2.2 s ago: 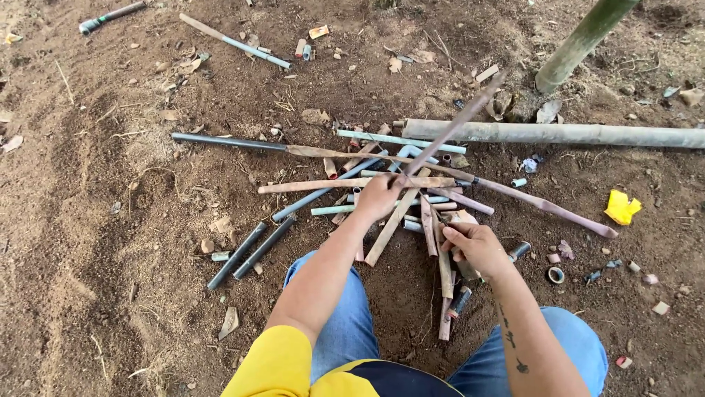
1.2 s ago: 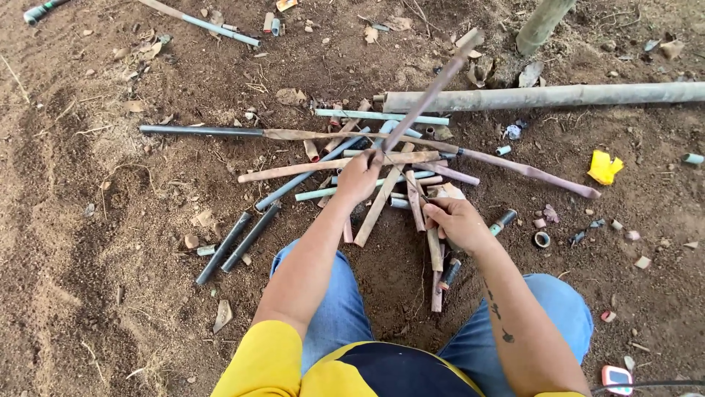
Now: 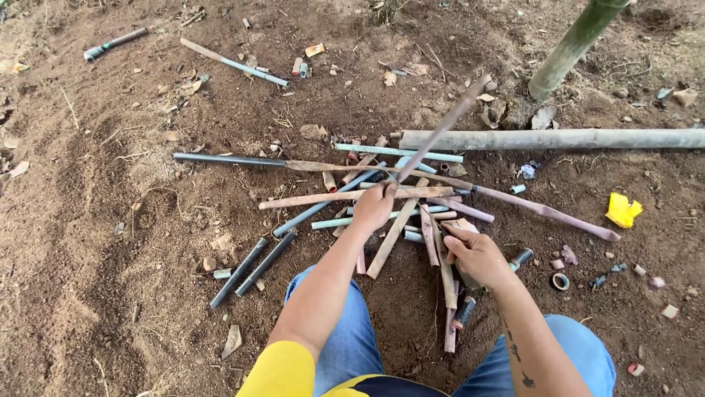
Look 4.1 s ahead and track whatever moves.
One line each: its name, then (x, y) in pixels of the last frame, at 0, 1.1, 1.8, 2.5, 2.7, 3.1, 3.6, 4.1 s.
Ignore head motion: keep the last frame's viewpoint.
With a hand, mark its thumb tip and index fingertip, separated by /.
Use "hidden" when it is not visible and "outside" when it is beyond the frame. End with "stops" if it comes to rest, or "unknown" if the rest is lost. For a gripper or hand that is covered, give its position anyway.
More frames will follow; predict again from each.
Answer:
long dusty purple plastic pipe: (441, 130) (443, 133) (452, 143) (440, 137) (451, 149) (443, 147) (450, 150) (470, 153)
thin hacksaw blade: (414, 200) (415, 203) (415, 200) (415, 205) (414, 205) (413, 206) (410, 199) (404, 187)
left hand: (396, 184)/(395, 187) (397, 187)/(397, 194) (406, 196)/(404, 198) (400, 190)/(394, 190) (405, 196)/(400, 195) (398, 195)/(398, 195) (405, 200)/(401, 201) (411, 201)/(409, 199)

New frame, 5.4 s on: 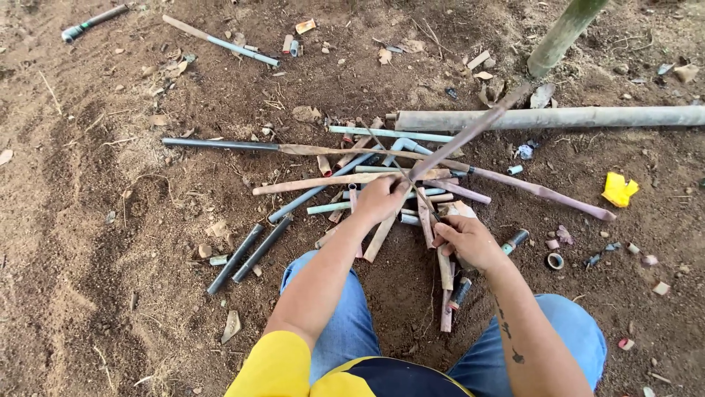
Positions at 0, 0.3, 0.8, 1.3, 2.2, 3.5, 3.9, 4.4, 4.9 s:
long dusty purple plastic pipe: (465, 135) (459, 134) (456, 131) (451, 115) (471, 130) (442, 109) (447, 107) (446, 108) (439, 103)
thin hacksaw blade: (401, 169) (403, 175) (405, 175) (404, 176) (403, 169) (395, 166) (399, 166) (407, 177) (413, 183)
left hand: (406, 185)/(406, 182) (406, 182)/(402, 182) (403, 178)/(401, 178) (397, 175)/(396, 175) (409, 185)/(410, 186) (391, 169)/(391, 168) (393, 169)/(396, 167) (396, 167)/(399, 168) (394, 168)/(392, 165)
right hand: (441, 226)/(436, 225) (439, 226)/(434, 225) (443, 223)/(440, 221) (446, 228)/(442, 225) (448, 226)/(444, 224) (441, 223)/(440, 209) (446, 223)/(442, 208) (449, 224)/(445, 211) (451, 224)/(447, 216)

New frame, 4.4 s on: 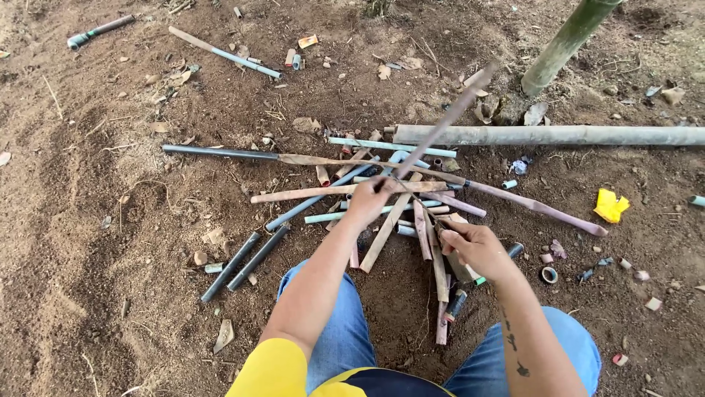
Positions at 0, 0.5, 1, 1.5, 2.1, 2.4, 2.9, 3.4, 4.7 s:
long dusty purple plastic pipe: (443, 125) (437, 120) (458, 143) (436, 125) (442, 145) (428, 141) (439, 167) (431, 195) (422, 179)
thin hacksaw blade: (405, 190) (411, 196) (398, 185) (396, 192) (407, 182) (409, 195) (393, 202) (395, 242) (392, 238)
left hand: (395, 180)/(397, 181) (393, 181)/(390, 178) (400, 192)/(394, 185) (389, 192)/(382, 184) (397, 174)/(384, 187) (388, 172)/(385, 183) (381, 196)/(370, 204) (374, 228)/(366, 233) (371, 216)/(363, 229)
right hand: (446, 237)/(442, 224) (448, 237)/(444, 228) (436, 241)/(435, 229) (445, 253)/(440, 244) (451, 253)/(443, 242) (437, 241)/(436, 226) (428, 264)/(426, 252) (425, 298)/(419, 281) (418, 290)/(413, 289)

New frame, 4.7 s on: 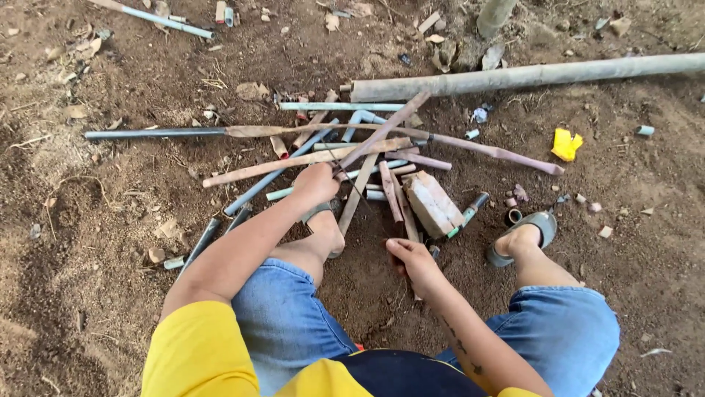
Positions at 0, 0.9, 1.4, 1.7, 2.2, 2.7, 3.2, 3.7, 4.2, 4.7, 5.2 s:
long dusty purple plastic pipe: (383, 130) (379, 142) (400, 144) (397, 150) (407, 154) (386, 140) (371, 122) (394, 146) (396, 125) (403, 137) (400, 132)
thin hacksaw blade: (359, 194) (349, 195) (358, 189) (361, 193) (357, 186) (347, 188) (345, 191) (348, 186) (351, 171) stops
left hand: (336, 174)/(328, 189) (322, 180)/(313, 183) (348, 178)/(331, 185) (349, 182)/(330, 191) (352, 189)/(335, 193) (339, 185)/(326, 195) (327, 181)/(321, 185) (338, 182)/(326, 186) (344, 175)/(334, 189) (350, 181)/(352, 192) (351, 177)/(350, 181)
right hand: (390, 241)/(385, 242) (383, 250)/(377, 264) (382, 239)/(379, 252) (384, 239)/(382, 255) (381, 235)/(372, 247) (377, 236)/(368, 249) (375, 231)/(367, 249) (375, 230)/(365, 243) (386, 220)/(376, 231) (398, 227)/(391, 224) (399, 231)/(392, 220)

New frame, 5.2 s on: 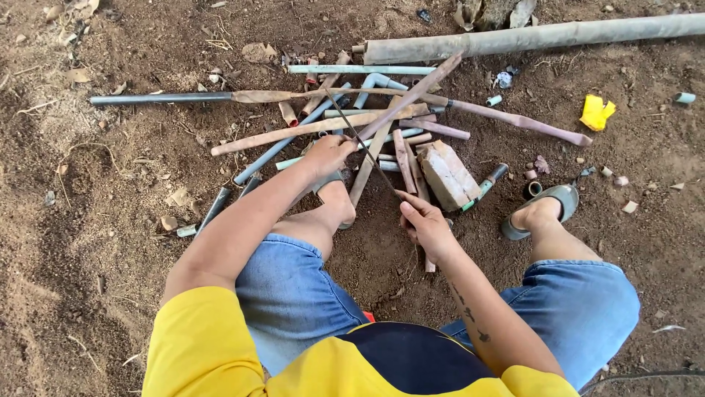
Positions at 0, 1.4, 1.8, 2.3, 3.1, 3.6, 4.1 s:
long dusty purple plastic pipe: (409, 97) (419, 113) (431, 122) (411, 96) (427, 113) (403, 120) (383, 98)
thin hacksaw blade: (360, 141) (370, 154) (374, 150) (370, 148) (374, 160) (363, 173) (351, 159)
left hand: (356, 146)/(356, 151) (366, 154)/(362, 165) (371, 161)/(369, 162) (360, 148)/(359, 154) (361, 168)/(365, 161) (352, 161)/(340, 171) (333, 155)/(323, 158)
right hand: (406, 202)/(399, 191) (411, 211)/(402, 205) (410, 209)/(401, 202) (411, 207)/(400, 201) (404, 206)/(394, 205) (387, 213)/(379, 218) (382, 206)/(372, 212)

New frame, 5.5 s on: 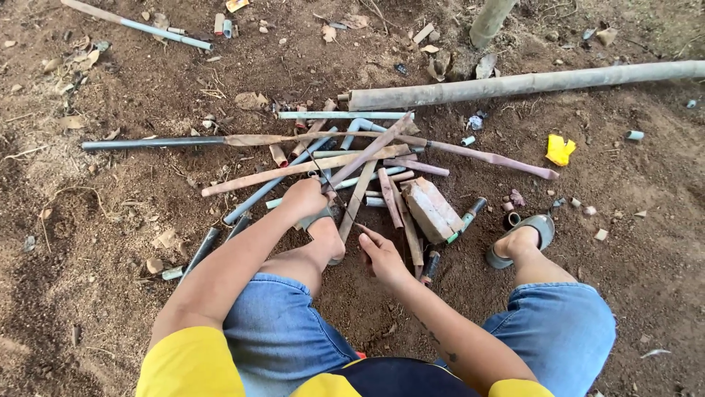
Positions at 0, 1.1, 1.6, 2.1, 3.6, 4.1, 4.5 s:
long dusty purple plastic pipe: (371, 149) (357, 125) (366, 124) (369, 137) (359, 158) (355, 157) (382, 157)
thin hacksaw blade: (334, 193) (348, 187) (352, 175) (342, 193) (343, 200) (339, 200) (347, 199)
left hand: (330, 194)/(317, 202) (330, 182)/(318, 187) (332, 181)/(327, 194) (333, 191)/(323, 199) (335, 201)/(318, 205) (332, 206)/(317, 206) (343, 205)/(325, 207)
right hand: (364, 235)/(358, 229) (376, 233)/(369, 219) (385, 240)/(377, 228) (384, 250)/(372, 243) (372, 252)/(360, 224) (373, 250)/(361, 223) (376, 246)/(363, 218)

